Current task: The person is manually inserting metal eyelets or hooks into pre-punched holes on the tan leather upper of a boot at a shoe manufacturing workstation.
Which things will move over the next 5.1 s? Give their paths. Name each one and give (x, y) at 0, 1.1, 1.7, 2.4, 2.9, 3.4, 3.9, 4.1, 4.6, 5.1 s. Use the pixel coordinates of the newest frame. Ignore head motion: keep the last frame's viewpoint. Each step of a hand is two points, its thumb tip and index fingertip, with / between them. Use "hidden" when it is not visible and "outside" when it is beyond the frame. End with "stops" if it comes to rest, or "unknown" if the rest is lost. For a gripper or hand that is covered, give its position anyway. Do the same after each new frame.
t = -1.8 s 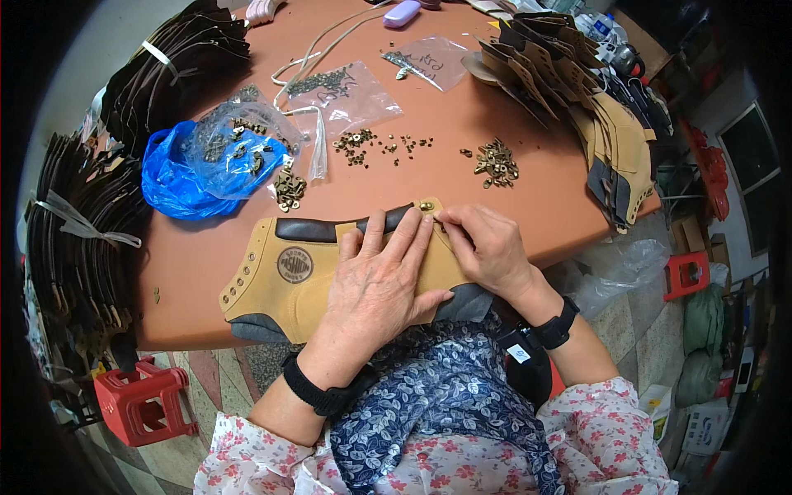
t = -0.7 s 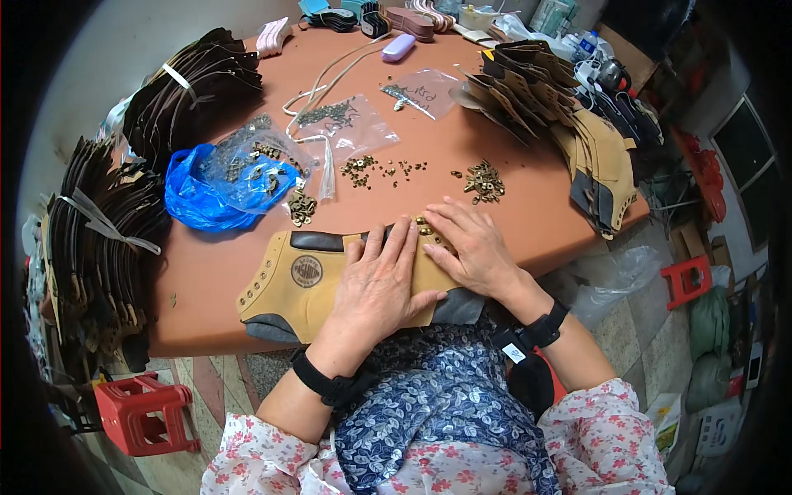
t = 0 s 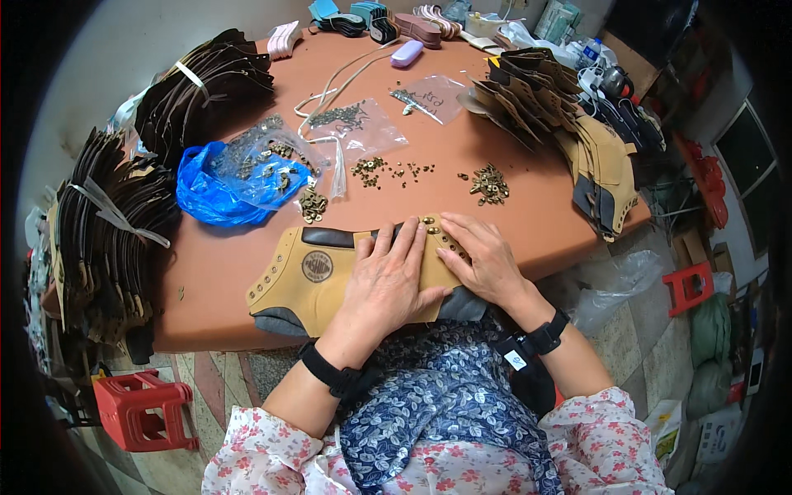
tan leather boot upper: (359, 277) (359, 277) (372, 274) (373, 272) (372, 269) (382, 267) (389, 268) (398, 270) (392, 273) (392, 273)
left hand: (442, 290)/(417, 228) (414, 307)/(403, 244) (340, 316)/(328, 261) (309, 306)/(318, 265) (305, 307)/(318, 267) (313, 309)/(327, 269) (328, 316)/(333, 271) (341, 332)/(335, 274) (349, 307)/(318, 254) (354, 297)/(322, 250)
right hand: (440, 255)/(444, 222) (437, 242)/(437, 214) (442, 234)/(453, 210) (440, 235)/(448, 219) (443, 238)/(449, 225) (453, 230)/(459, 215) (484, 201)/(481, 193) (496, 196)/(493, 191) (355, 227)/(347, 220) (339, 229)/(331, 220)

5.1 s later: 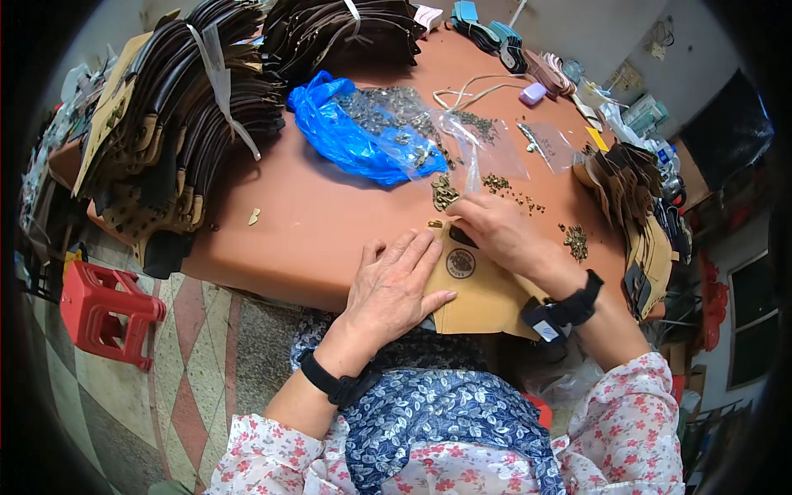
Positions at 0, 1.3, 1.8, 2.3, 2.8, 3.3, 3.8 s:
brass lace hook: (436, 224) (437, 226) (445, 257) (403, 229) (390, 250) (415, 237) (439, 224)
left hand: (448, 295)/(436, 239) (444, 295)/(435, 242) (442, 263)/(446, 242) (395, 229)/(401, 220) (382, 250)/(392, 232) (387, 254)/(390, 249) (434, 229)/(435, 223)
right hand: (460, 226)/(456, 216) (445, 224)/(447, 216) (449, 251)/(438, 251) (443, 257)/(437, 238) (480, 316)/(459, 295) unknown

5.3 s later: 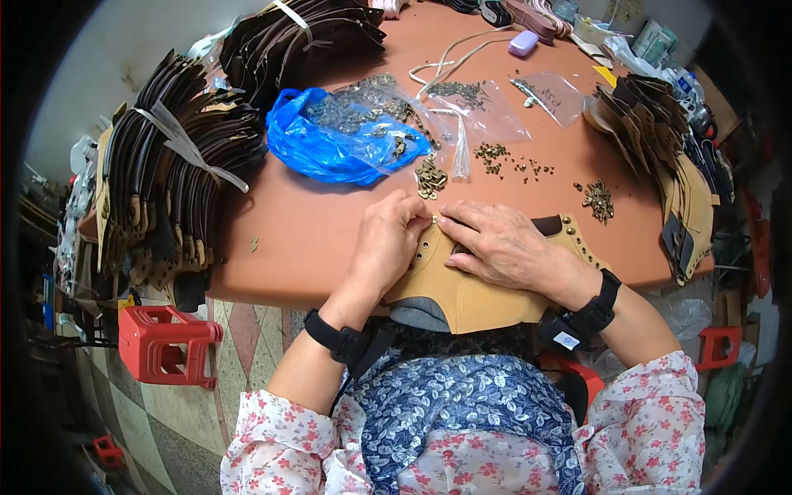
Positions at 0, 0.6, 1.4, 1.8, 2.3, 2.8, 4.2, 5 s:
left hand: (425, 219)/(424, 213) outside (437, 307)/(422, 243) (449, 277)/(430, 219) stops
right hand: (454, 263)/(444, 223) (448, 261)/(440, 222) (453, 259)/(444, 222) (455, 259)/(446, 222) (514, 174)/(513, 168) (518, 170)/(517, 163) (514, 161)/(512, 156) (509, 158)/(511, 155)

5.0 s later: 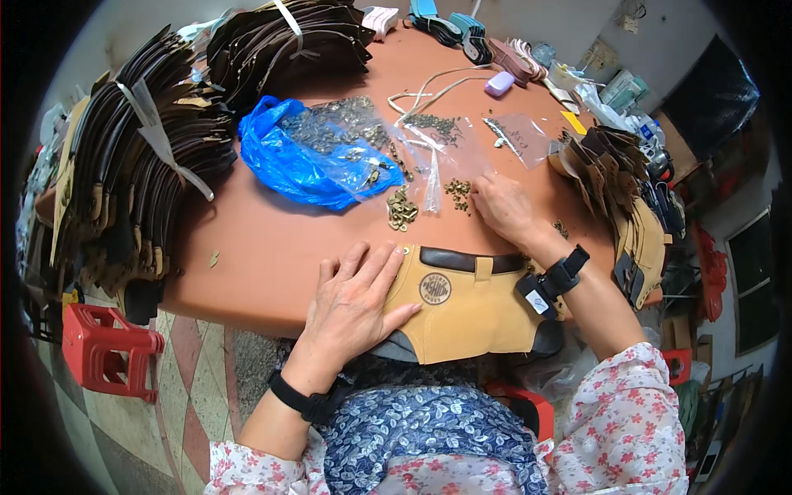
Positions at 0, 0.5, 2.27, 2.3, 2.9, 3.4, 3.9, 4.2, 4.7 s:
right hand: (474, 194)/(476, 192) (484, 200)/(482, 196) (478, 199)/(482, 199) (478, 199)/(482, 198) (418, 249)/(420, 242) (415, 247)/(417, 241) (415, 233)/(419, 236) (415, 249)/(421, 245) (414, 250)/(419, 245)

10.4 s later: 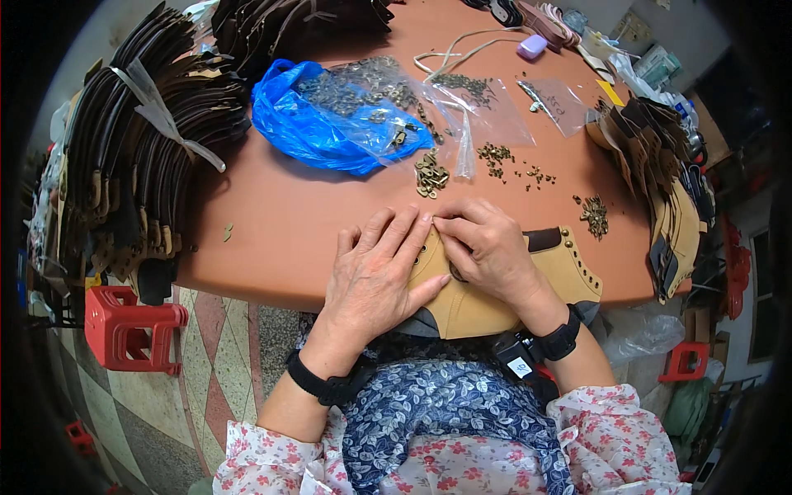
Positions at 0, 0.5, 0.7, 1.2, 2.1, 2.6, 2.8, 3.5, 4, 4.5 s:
brass lace hook: hidden hidden hidden hidden (421, 203) (410, 203) (405, 203) (407, 207) (404, 206) (403, 221)
left hand: (439, 279)/(424, 219) (435, 277)/(419, 217) (428, 262)/(415, 214) (406, 202)/(417, 185) (401, 203)/(398, 196) (419, 204)/(424, 196) (403, 200)/(412, 194) (399, 208)/(401, 199) (396, 207)/(394, 202) (393, 222)/(394, 217)
right hand: (444, 234)/(443, 226) (448, 226)/(442, 216) (457, 213)/(447, 202) stops

